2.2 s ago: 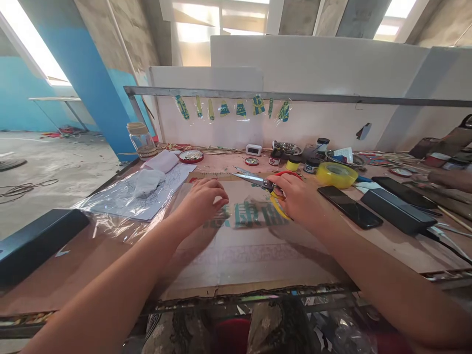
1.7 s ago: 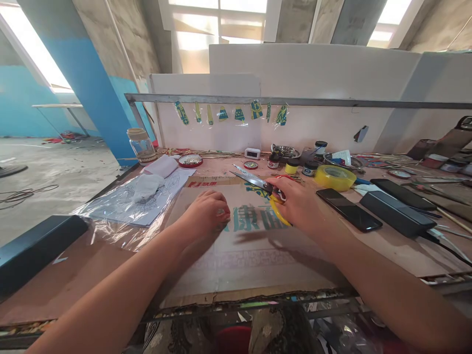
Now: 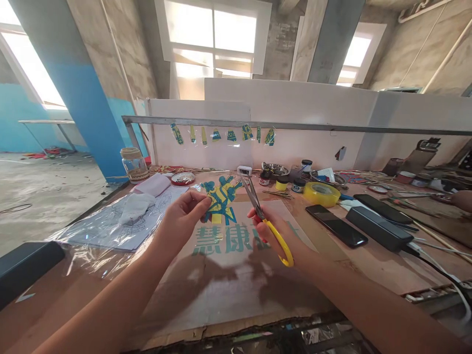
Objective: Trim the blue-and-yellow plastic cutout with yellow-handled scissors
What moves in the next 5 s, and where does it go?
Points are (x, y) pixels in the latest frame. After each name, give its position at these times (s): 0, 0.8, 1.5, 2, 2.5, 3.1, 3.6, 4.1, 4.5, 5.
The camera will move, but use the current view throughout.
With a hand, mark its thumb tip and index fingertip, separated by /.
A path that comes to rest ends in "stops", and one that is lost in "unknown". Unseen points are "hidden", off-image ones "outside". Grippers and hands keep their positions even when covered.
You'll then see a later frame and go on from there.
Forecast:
yellow-and-red-handled scissors: (261, 214) (262, 214) (262, 217) (262, 215) (261, 217) (261, 213) (268, 210) (255, 214) (252, 218) (263, 203)
blue-and-yellow plastic cutout: (221, 200) (219, 199) (225, 202) (224, 202) (219, 202) (219, 204) (248, 230) hidden hidden hidden
left hand: (216, 198)/(207, 204) (215, 197)/(204, 203) (220, 203)/(209, 207) (218, 200)/(208, 206) (215, 196)/(206, 203) (215, 197)/(206, 205) (239, 227)/(235, 221) (219, 208)/(219, 193) (217, 210)/(219, 214) (221, 225)/(213, 232)
right hand: (251, 226)/(252, 222) (255, 221)/(253, 220) (253, 225)/(252, 221) (252, 224)/(251, 222) (250, 226)/(251, 224) (250, 220)/(256, 218) (255, 221)/(256, 209) (272, 220)/(254, 209) (269, 221)/(251, 213) (275, 213)/(260, 198)

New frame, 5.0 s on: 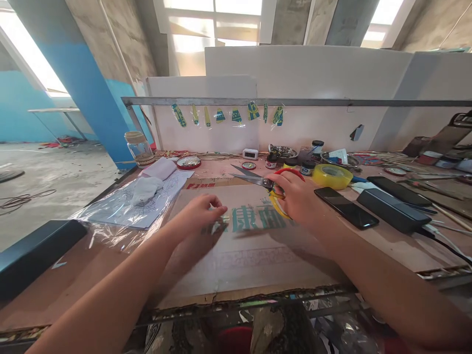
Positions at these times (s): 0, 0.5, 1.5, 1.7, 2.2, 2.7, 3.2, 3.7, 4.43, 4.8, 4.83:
yellow-and-red-handled scissors: (268, 184) (280, 187) (263, 201) (263, 201) (264, 193) (262, 199) stops
blue-and-yellow plastic cutout: hidden (252, 200) (207, 168) (209, 171) (215, 178) (210, 173) (218, 178) (216, 178) (217, 182) (222, 189) (222, 189)
left hand: (226, 206)/(218, 212) (227, 214)/(222, 201) (204, 175)/(202, 174) (206, 178)/(205, 176) (213, 183)/(212, 182) (210, 177)/(206, 179) (219, 183)/(213, 185) (219, 183)/(215, 182) (216, 186)/(213, 187) (219, 191)/(215, 193) (219, 192)/(215, 195)
right hand: (280, 194)/(265, 179) (268, 195)/(267, 183) (251, 213)/(253, 202) (250, 214)/(253, 203) (254, 200)/(256, 200) (251, 209)/(252, 204) (252, 208)/(253, 206) (253, 209)/(256, 208) stops

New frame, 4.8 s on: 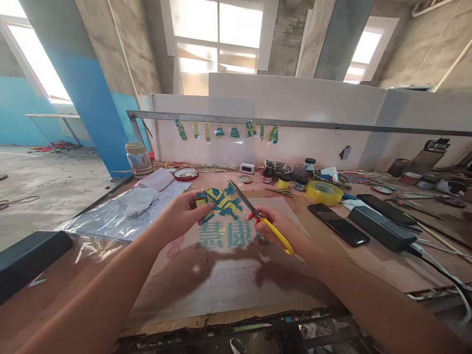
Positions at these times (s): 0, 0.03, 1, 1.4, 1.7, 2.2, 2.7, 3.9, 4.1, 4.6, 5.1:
yellow-and-red-handled scissors: (257, 214) (257, 214) (262, 208) (262, 209) (256, 209) (251, 215) (259, 205) (271, 203) stops
blue-and-yellow plastic cutout: (221, 204) (221, 204) (238, 212) (246, 209) hidden hidden hidden (252, 203) (252, 204) (247, 210) (236, 211)
left hand: (217, 205)/(213, 208) (218, 206)/(213, 209) (235, 221)/(226, 232) (227, 214)/(222, 196) (224, 207)/(221, 188) (218, 203)/(221, 204) (203, 192)/(203, 193) (226, 230)/(226, 217) (222, 220)/(221, 223) (221, 202)/(224, 207) (231, 210)/(224, 213)
right hand: (250, 228)/(251, 224) (251, 227)/(251, 224) (251, 218)/(253, 210) (262, 216)/(254, 205) (271, 214)/(255, 205) (264, 220)/(250, 210) (272, 212)/(258, 200) (263, 210)/(261, 199) (263, 212)/(260, 199) (257, 215)/(260, 206) (257, 207)/(257, 206)

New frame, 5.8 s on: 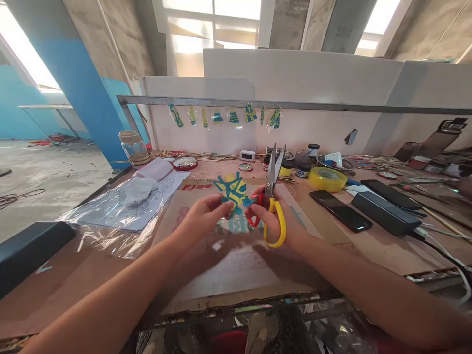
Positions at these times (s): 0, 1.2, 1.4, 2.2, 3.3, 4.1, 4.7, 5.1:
yellow-and-red-handled scissors: (270, 193) (254, 209) (254, 209) (253, 212) (250, 214) (252, 211) stops
blue-and-yellow plastic cutout: (235, 195) (213, 175) (214, 175) (214, 174) (216, 174) (216, 176) stops
left hand: (235, 204)/(232, 212) (209, 183)/(204, 199) (210, 185)/(204, 199) (209, 182)/(204, 195) (208, 180)/(207, 187) (213, 185)/(207, 197) (216, 188)/(211, 200) (216, 187)/(214, 195)
right hand: (250, 205)/(257, 196) (245, 220)/(244, 215) (246, 219)/(244, 216) (242, 226)/(245, 219) (244, 232)/(245, 224) (245, 224)/(241, 217) (246, 224)/(245, 217) (246, 226)/(246, 218)

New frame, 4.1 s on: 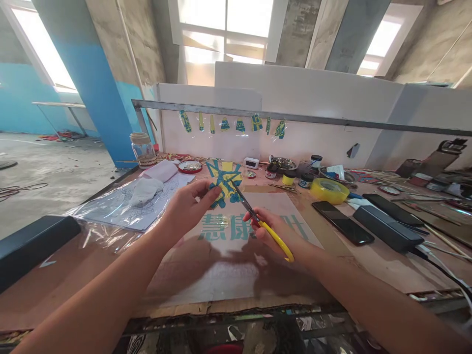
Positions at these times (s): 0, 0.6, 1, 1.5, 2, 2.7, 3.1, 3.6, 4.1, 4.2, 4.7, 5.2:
yellow-and-red-handled scissors: (256, 217) (257, 215) (258, 216) (258, 216) (261, 210) (283, 196) (282, 196) stops
blue-and-yellow plastic cutout: (224, 181) (224, 183) (225, 183) (224, 185) (206, 170) (237, 198) (238, 199) (241, 202) (240, 206) (240, 206) (246, 225) (255, 242)
left hand: (221, 189)/(214, 201) (224, 192)/(217, 203) (223, 192)/(220, 200) (224, 191)/(217, 204) (205, 173)/(203, 187) (239, 209)/(231, 207) (239, 211)/(234, 211) (239, 212)/(232, 212) (240, 214)/(231, 214) (240, 214)/(232, 216) (245, 218)/(241, 220) (250, 227)/(243, 233)
right hand: (249, 229)/(245, 223) (250, 230)/(249, 223) (250, 232)/(250, 223) (249, 230)/(247, 222) (255, 223)/(256, 217) (263, 210)/(268, 200) (263, 208)/(268, 198) (267, 210)/(267, 199) (267, 212)/(266, 198) (267, 213)/(266, 197) (266, 215)/(266, 203) (264, 218)/(265, 206)

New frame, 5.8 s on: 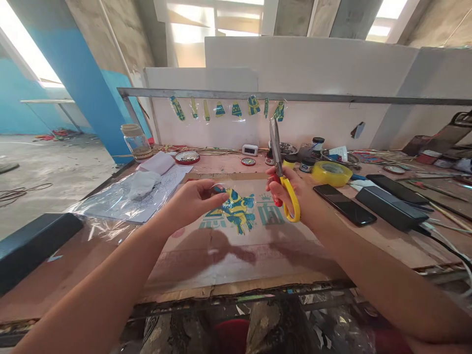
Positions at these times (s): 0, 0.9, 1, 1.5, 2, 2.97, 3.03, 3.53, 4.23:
yellow-and-red-handled scissors: (280, 173) (261, 204) (265, 200) (264, 190) (274, 188) (275, 191) (274, 192) (260, 198) (255, 204)
blue-and-yellow plastic cutout: (236, 208) (237, 217) (238, 213) (218, 185) (232, 208) (237, 221) (237, 221) (203, 175) (233, 199)
left hand: (230, 197)/(224, 202) (237, 203)/(236, 204) (238, 201)/(237, 197) (215, 172)/(212, 181) (234, 194)/(229, 198) (241, 205)/(233, 206) (242, 205)/(234, 207) (200, 162)/(193, 167) (229, 186)/(222, 191)
right hand: (267, 183)/(268, 177) (246, 218)/(248, 204) (248, 214)/(252, 200) (268, 201)/(254, 197) (257, 194)/(263, 191) (257, 202)/(260, 193) (258, 200)/(261, 191) (265, 202)/(251, 208) (253, 212)/(246, 214)

